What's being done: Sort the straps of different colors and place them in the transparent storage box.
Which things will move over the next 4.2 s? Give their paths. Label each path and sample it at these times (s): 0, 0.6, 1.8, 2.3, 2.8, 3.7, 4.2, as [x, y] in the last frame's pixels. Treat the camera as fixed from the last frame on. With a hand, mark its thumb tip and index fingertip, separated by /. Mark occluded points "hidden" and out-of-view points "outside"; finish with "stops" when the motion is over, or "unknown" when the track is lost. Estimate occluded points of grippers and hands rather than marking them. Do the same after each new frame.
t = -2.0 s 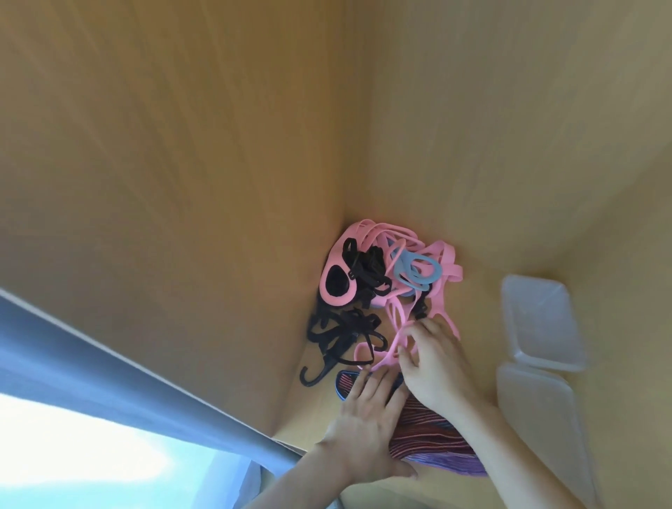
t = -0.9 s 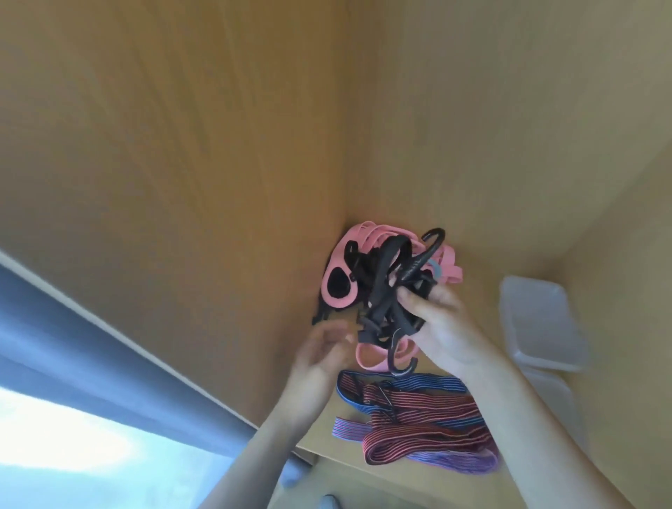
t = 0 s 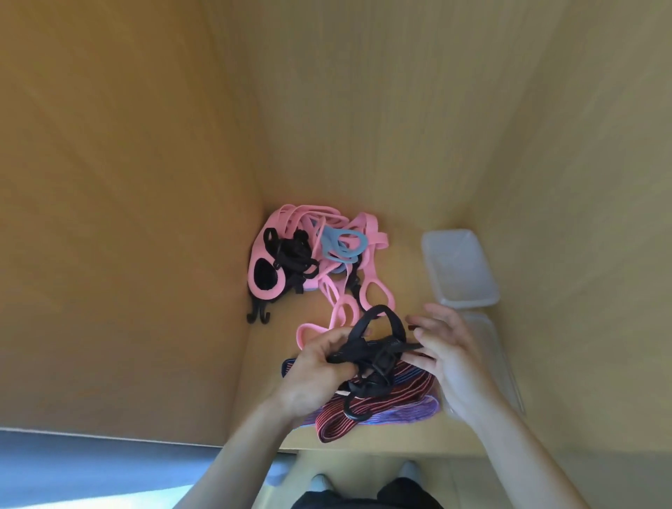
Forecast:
bunch of black straps with hooks: [373, 359] [373, 296] [446, 247] [470, 272] [451, 255] [455, 286] [454, 299]
black strap with hooks: [354, 281] hidden hidden [370, 272] [338, 221] [361, 282] hidden
pink rubber loop straps: [318, 255] [318, 255] [318, 255] [327, 242] [349, 255] [349, 269] [349, 269]
left hand: [353, 373]/[372, 340] [343, 267]/[349, 267] [350, 280]/[354, 282] [351, 262]/[357, 256] [338, 218]/[327, 220] [350, 265]/[359, 275] [365, 286]/[358, 286]
right hand: [412, 330]/[416, 310] [417, 298]/[419, 285] [438, 233]/[428, 234] [455, 262]/[454, 273] [433, 241]/[433, 255] [435, 277]/[438, 293] [432, 297]/[432, 309]

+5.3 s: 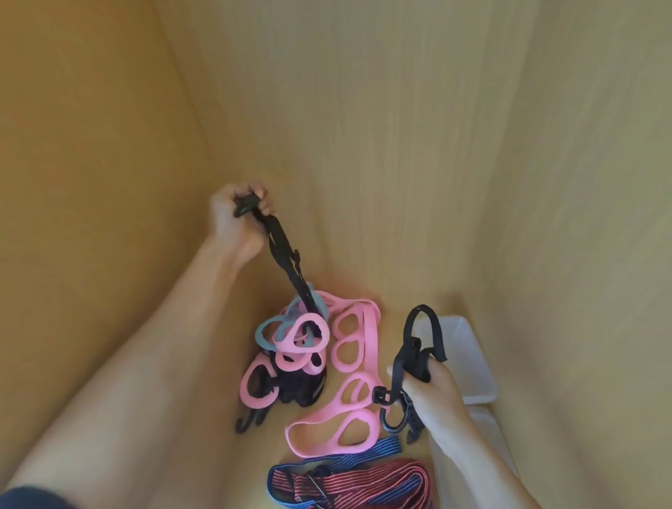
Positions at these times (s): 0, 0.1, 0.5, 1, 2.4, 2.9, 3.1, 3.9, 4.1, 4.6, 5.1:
bunch of black straps with hooks: [412, 367] [407, 363] [373, 308] [317, 267] [288, 55] [315, 107] [328, 148] [330, 230] [342, 232] [363, 245] [357, 273]
black strap with hooks: [284, 252] [278, 244] [287, 215] [273, 209] hidden hidden hidden hidden hidden hidden hidden
tangled black strap with hooks: [296, 384] [296, 384] [296, 384] [296, 384] [296, 384] [296, 384] [296, 384] [296, 384] [296, 384] [296, 384] [308, 395]
left hand: [255, 198]/[259, 201] [246, 177]/[251, 181] [261, 127]/[265, 131] [224, 124]/[232, 124] [291, 297]/[296, 257] [348, 246]/[334, 245] [331, 243]/[311, 238] [326, 196]/[339, 204] [333, 191]/[338, 199] [342, 238]/[349, 244] [316, 418]/[304, 361]
right hand: [391, 372]/[395, 379] [388, 370]/[395, 375] [354, 312]/[356, 307] [300, 265]/[300, 268] outside [307, 82]/[296, 76] [336, 132]/[331, 119] [328, 240]/[342, 205] [332, 228]/[340, 210] [352, 259]/[353, 264] [357, 281]/[360, 285]

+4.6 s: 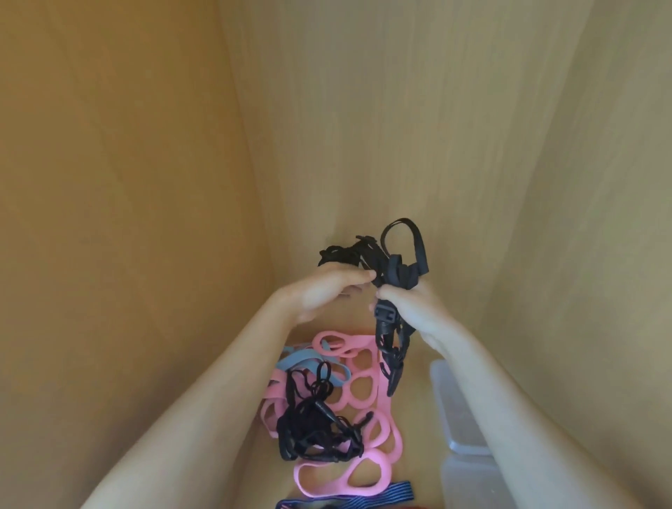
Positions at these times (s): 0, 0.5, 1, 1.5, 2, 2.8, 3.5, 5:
bunch of black straps with hooks: [391, 283] [382, 309] [389, 324] [396, 303] [407, 285] [376, 252] [364, 245] [398, 280]
tangled black strap with hooks: [317, 425] [327, 427] [320, 377] [303, 326] [315, 236] [341, 262] hidden hidden
pink rubber loop straps: [352, 404] [352, 404] [352, 404] [352, 404] [352, 404] [352, 404] [352, 404] [318, 404]
left hand: [373, 276]/[377, 281] [327, 455]/[318, 393] [308, 348]/[302, 346] [280, 284]/[300, 265] [285, 204]/[300, 165] [322, 219]/[345, 203] [331, 330]/[320, 295] [322, 336]/[334, 318]
right hand: [379, 296]/[379, 300] [381, 317]/[385, 321] [381, 328]/[393, 334] [385, 302]/[392, 311] [395, 277]/[395, 284] [348, 252]/[361, 244] [350, 226]/[361, 218] [388, 269]/[393, 260]

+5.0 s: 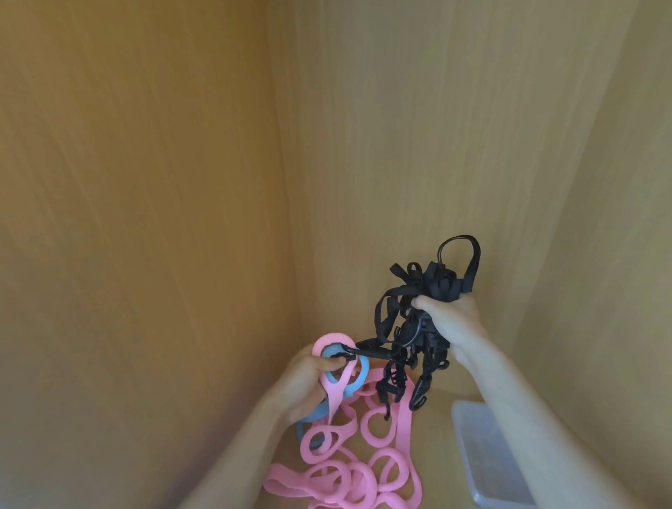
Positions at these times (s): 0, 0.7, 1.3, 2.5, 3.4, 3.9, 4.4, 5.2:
bunch of black straps with hooks: [422, 315] [418, 301] [409, 308] [419, 320] [439, 336] [471, 341] [489, 365] [489, 387]
pink rubber loop straps: [346, 436] [348, 439] [346, 444] [352, 456] [353, 457] [358, 446] [357, 433] [343, 402]
light blue rubber loop strap: [338, 383] [324, 389] [320, 393] [328, 412] [329, 417] [316, 408] [316, 408] [300, 401]
left hand: [345, 366]/[357, 349] [307, 363]/[319, 351] [312, 367]/[325, 356] [322, 373]/[324, 373] [329, 388]/[335, 363] outside/[405, 455] [374, 469]/[382, 444] [355, 433]/[360, 392]
right hand: [412, 303]/[418, 295] [409, 287]/[410, 277] [397, 297]/[394, 296] [412, 299]/[420, 293] [441, 312]/[456, 315] [475, 315]/[487, 314] [495, 337]/[503, 334] [497, 360]/[498, 356]

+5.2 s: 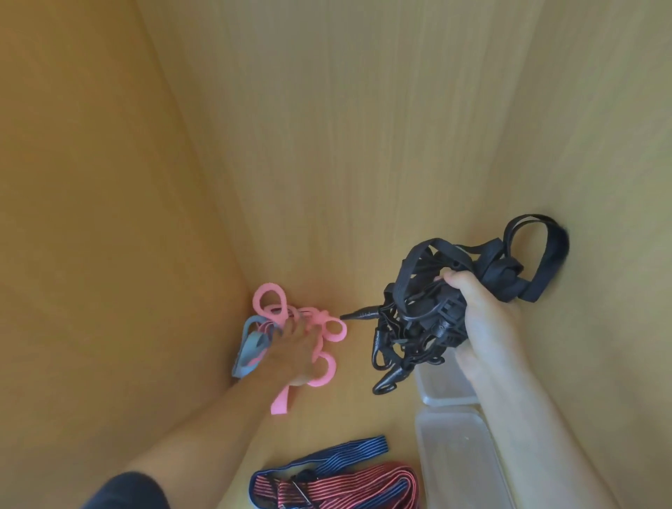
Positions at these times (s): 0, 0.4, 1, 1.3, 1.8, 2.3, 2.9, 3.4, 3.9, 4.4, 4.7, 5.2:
bunch of black straps with hooks: [436, 302] [439, 315] [405, 315] [374, 319] [360, 340] [362, 336] [376, 335] [367, 332] [371, 339] stops
pink rubber loop straps: [296, 338] [290, 341] [283, 361] [276, 358] [287, 347] [279, 353] [279, 353] [273, 344] [277, 345] [281, 338] [278, 356] [278, 356]
light blue rubber loop strap: [252, 344] [256, 349] [264, 364] [266, 382] [249, 351] [258, 361] [258, 361] [247, 355] [248, 355] [248, 356] [261, 374] [261, 374]
bunch of red, blue and purple striped straps: [336, 483] [336, 483] [336, 483] [336, 483] [336, 483] [336, 483] [336, 483] [336, 483] [336, 483] [316, 506] [320, 483] [294, 468]
left hand: [312, 364]/[314, 325] [338, 374]/[360, 334] [312, 361]/[306, 332] [296, 347]/[293, 316] [306, 340]/[307, 315] [354, 396]/[340, 357] [362, 379]/[361, 331] [292, 407]/[289, 365] [300, 392]/[299, 372] [312, 366]/[303, 351] [326, 454]/[325, 414] [286, 492]/[281, 423]
right hand: [442, 275]/[444, 270] [445, 285]/[440, 284] [403, 286]/[401, 285] [361, 293]/[366, 286] [345, 327]/[357, 320] [374, 343]/[381, 328] [377, 400]/[367, 372] [357, 397]/[359, 380] [350, 401]/[345, 379] outside/[326, 437] outside/[329, 429] outside/[308, 412]

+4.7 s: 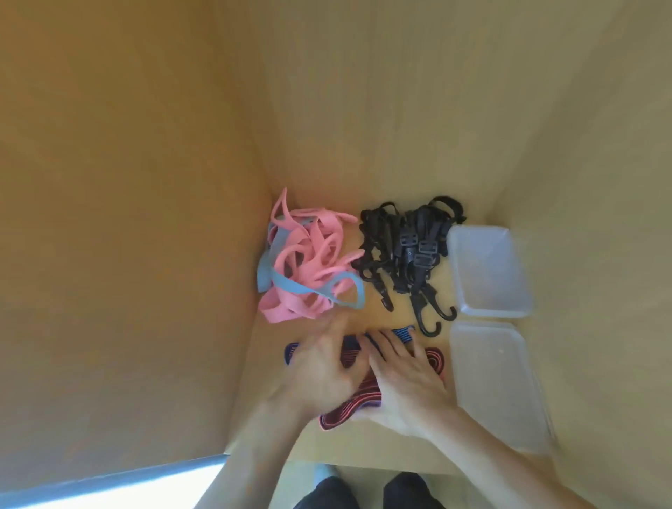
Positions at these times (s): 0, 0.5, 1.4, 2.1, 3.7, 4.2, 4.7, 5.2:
bunch of red, blue and purple striped straps: [359, 378] [329, 364] [334, 344] [339, 323] [323, 343] stops
transparent storage box: [489, 271] [489, 271] [489, 271] [489, 271] [456, 325] [381, 422] [345, 413] [365, 411]
left hand: [364, 353]/[362, 316] [320, 383]/[312, 323] [339, 372]/[323, 309] [340, 348]/[313, 302] [336, 391]/[334, 335] unknown
right hand: [347, 410]/[361, 331] [340, 404]/[340, 314] [337, 370]/[354, 311] [345, 343]/[362, 295] [460, 374]/[451, 377] [326, 447]/[348, 471] [369, 424]/[360, 414] [449, 388]/[486, 353]

